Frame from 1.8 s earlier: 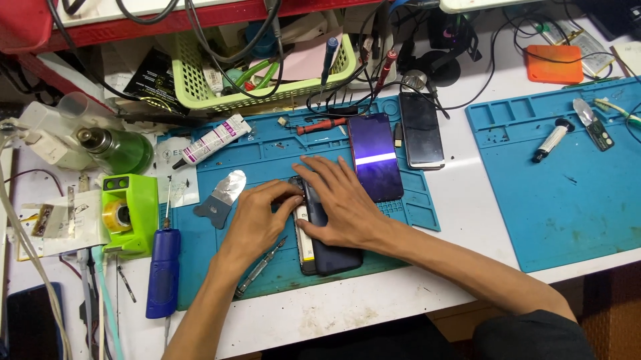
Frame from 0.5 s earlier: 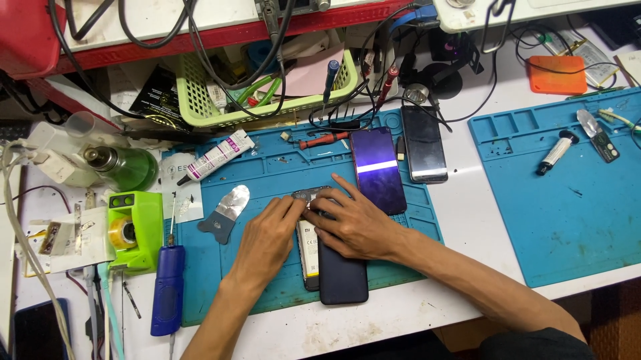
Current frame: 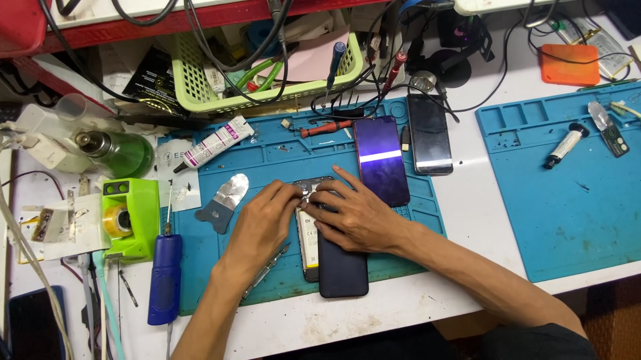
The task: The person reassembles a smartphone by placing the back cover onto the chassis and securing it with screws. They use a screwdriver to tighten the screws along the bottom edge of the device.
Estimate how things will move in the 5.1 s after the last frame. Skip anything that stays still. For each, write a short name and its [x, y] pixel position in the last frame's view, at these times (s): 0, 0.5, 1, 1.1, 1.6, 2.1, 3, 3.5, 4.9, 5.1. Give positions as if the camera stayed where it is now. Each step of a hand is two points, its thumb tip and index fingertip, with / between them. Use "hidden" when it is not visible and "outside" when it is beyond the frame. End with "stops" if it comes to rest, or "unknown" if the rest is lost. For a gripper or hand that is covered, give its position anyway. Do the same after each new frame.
dark phone back cover: [342, 247] [337, 249] [336, 249] [336, 249] [335, 250] [332, 251] [332, 251] [330, 251] [325, 237] [326, 236]
small silver screwdriver: [264, 270] [264, 270] [264, 270] [264, 270] [264, 270] [264, 270] [264, 270] [264, 270] [290, 109] [296, 108]
left hand: [295, 200]/[303, 199] [289, 196]/[298, 194] [293, 199]/[298, 196] [295, 200]/[298, 196] [287, 197]/[298, 192] [292, 203]/[298, 190] [293, 205]/[293, 191] [281, 226]/[266, 231] [302, 107]/[294, 104] [305, 107]/[301, 101]
right hand: [315, 221]/[308, 212] [311, 222]/[303, 213] [312, 220]/[303, 211] [312, 218]/[304, 210] [312, 220]/[304, 213] [310, 220]/[304, 214] [311, 220]/[304, 213] [320, 267]/[305, 212] [335, 296]/[299, 243] [336, 295]/[299, 243]

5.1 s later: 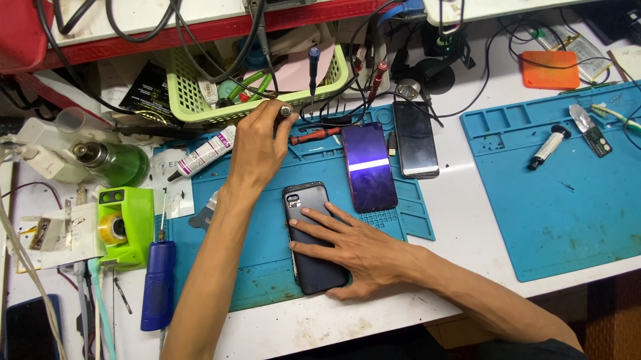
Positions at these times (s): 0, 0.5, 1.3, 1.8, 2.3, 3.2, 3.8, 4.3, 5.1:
black smartphone body: [311, 235] [312, 236] [310, 234] [311, 234] [311, 234] [311, 235] [330, 248] [311, 230] [310, 218]
dark phone back cover: [316, 239] [316, 239] [312, 235] [313, 234] [312, 235] [324, 241] [333, 246] hidden hidden
small silver screwdriver: [284, 116] [293, 103] stops
left hand: [293, 115]/[289, 109] [291, 133]/[285, 120] [281, 189]/[286, 187] [282, 189]/[286, 189] [289, 185]/[284, 189] [285, 184]/[289, 193] [303, 201]/[316, 187] [286, 185]/[290, 189] [279, 183]/[284, 217]
right hand: [326, 297]/[289, 246] [325, 296]/[293, 241] [317, 294]/[297, 220] [314, 296]/[295, 217] [315, 296]/[294, 216] [320, 185]/[316, 182] [315, 199]/[303, 214] [316, 209]/[301, 207] [323, 196]/[314, 200]

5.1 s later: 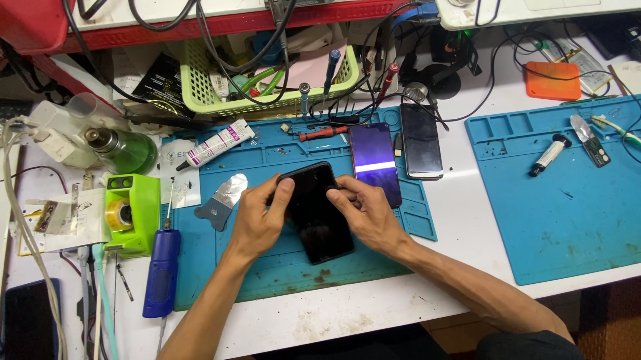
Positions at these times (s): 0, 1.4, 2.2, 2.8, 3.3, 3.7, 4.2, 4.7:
black smartphone body: [317, 212] [316, 180] [324, 165] [331, 157] [321, 179] [302, 207] [307, 221] [303, 227]
blue electric tool with metal shaft: [162, 272] [162, 272] [162, 272] [162, 272] [162, 272] [161, 263] [196, 248] [265, 265]
left hand: [289, 176]/[292, 209] [301, 188]/[299, 211] [302, 197]/[304, 208] [314, 204]/[315, 208] [284, 232]/[291, 245] [183, 257]/[150, 241] [210, 246]/[201, 230] [280, 264]/[282, 263]
right hand: [331, 191]/[321, 195] [332, 189]/[336, 197] [331, 194]/[333, 184] [323, 198]/[331, 171] [319, 203]/[313, 177] [299, 235]/[297, 201] [323, 253]/[329, 248] [316, 223]/[310, 214]

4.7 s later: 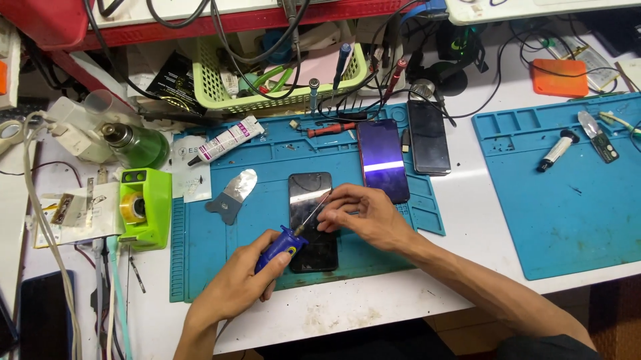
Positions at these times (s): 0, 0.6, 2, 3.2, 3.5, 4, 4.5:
blue electric tool with metal shaft: [274, 257] [270, 246] [249, 269] [197, 267] [214, 268] [241, 245] [254, 247]
left hand: [289, 255]/[291, 256] [298, 252]/[277, 248] [280, 279]/[257, 283] [231, 267]/[216, 276] [246, 270]/[231, 275] [271, 243]/[266, 245] [280, 228]/[295, 220]
right hand: [325, 215]/[319, 206] [330, 223]/[332, 221] [322, 250]/[332, 252] [346, 251]/[341, 246] [326, 166]/[307, 125] [343, 228]/[341, 183] [322, 240]/[320, 193]

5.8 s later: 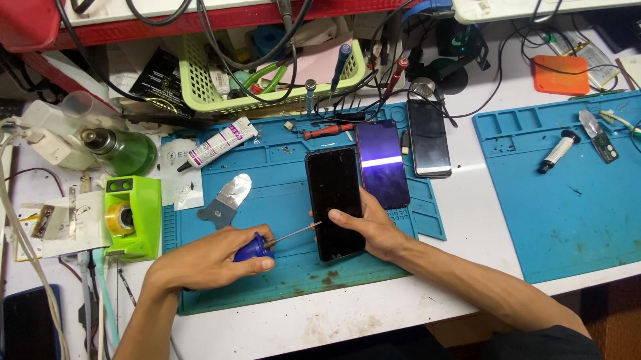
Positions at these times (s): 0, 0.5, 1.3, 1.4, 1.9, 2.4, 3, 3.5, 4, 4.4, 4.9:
black smartphone body: [335, 204] [334, 206] [335, 205] [335, 205] [338, 202] [338, 202] [338, 202] [335, 206] [333, 211] [331, 213] [330, 217]
blue electric tool with metal shaft: [249, 251] [247, 254] [248, 256] [248, 258] [250, 263] [251, 265] [250, 263] [247, 249] [241, 243] [239, 240] [235, 237]
left hand: [270, 258]/[273, 257] [267, 265]/[274, 256] [267, 267]/[276, 252] [267, 269]/[278, 254] [276, 277]/[261, 274] [275, 279]/[262, 277] [276, 276]/[263, 274] [269, 259]/[272, 254] [266, 252]/[261, 249] [262, 249]/[257, 245] [259, 242]/[258, 237]
right hand: [332, 211]/[329, 191] [330, 216]/[326, 193] [329, 217]/[324, 195] [324, 222]/[319, 199] [332, 212]/[327, 183] [332, 211]/[328, 183] [331, 213]/[327, 184] [322, 223]/[320, 205] [320, 231]/[316, 211] [319, 234]/[314, 212] [319, 240]/[313, 216]

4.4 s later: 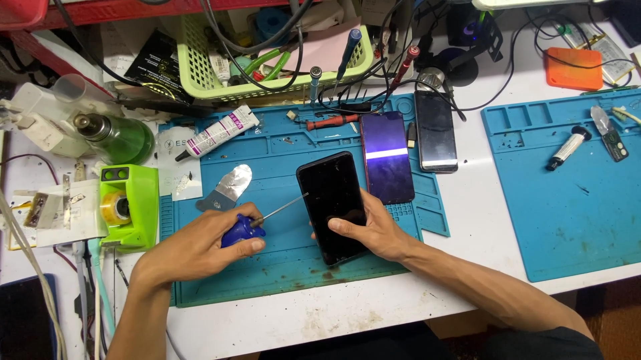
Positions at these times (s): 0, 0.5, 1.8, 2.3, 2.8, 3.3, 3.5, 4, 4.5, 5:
black smartphone body: [334, 208] [332, 212] [359, 191] [379, 182] [399, 181] [404, 179] [405, 179] [415, 176] [409, 176] [345, 194]
blue electric tool with metal shaft: [238, 234] [234, 230] [265, 254] [298, 269] [304, 267] [301, 265] [301, 265] [288, 258] [284, 257] [297, 277]
left hand: [262, 243]/[257, 239] [258, 237]/[257, 231] [290, 264]/[276, 260] [322, 282]/[311, 273] [327, 278]/[315, 272] [323, 275]/[314, 268] [324, 277]/[315, 269] [312, 267]/[302, 263] [307, 265]/[297, 260] [321, 291]/[309, 281]
right hand: [321, 229]/[316, 207] [320, 235]/[315, 211] [377, 165]/[330, 175] [401, 161]/[347, 164] [417, 160]/[374, 164] [419, 160]/[377, 162] [415, 164]/[375, 162] [423, 168]/[384, 161] [420, 166]/[380, 162] [359, 165]/[306, 173]

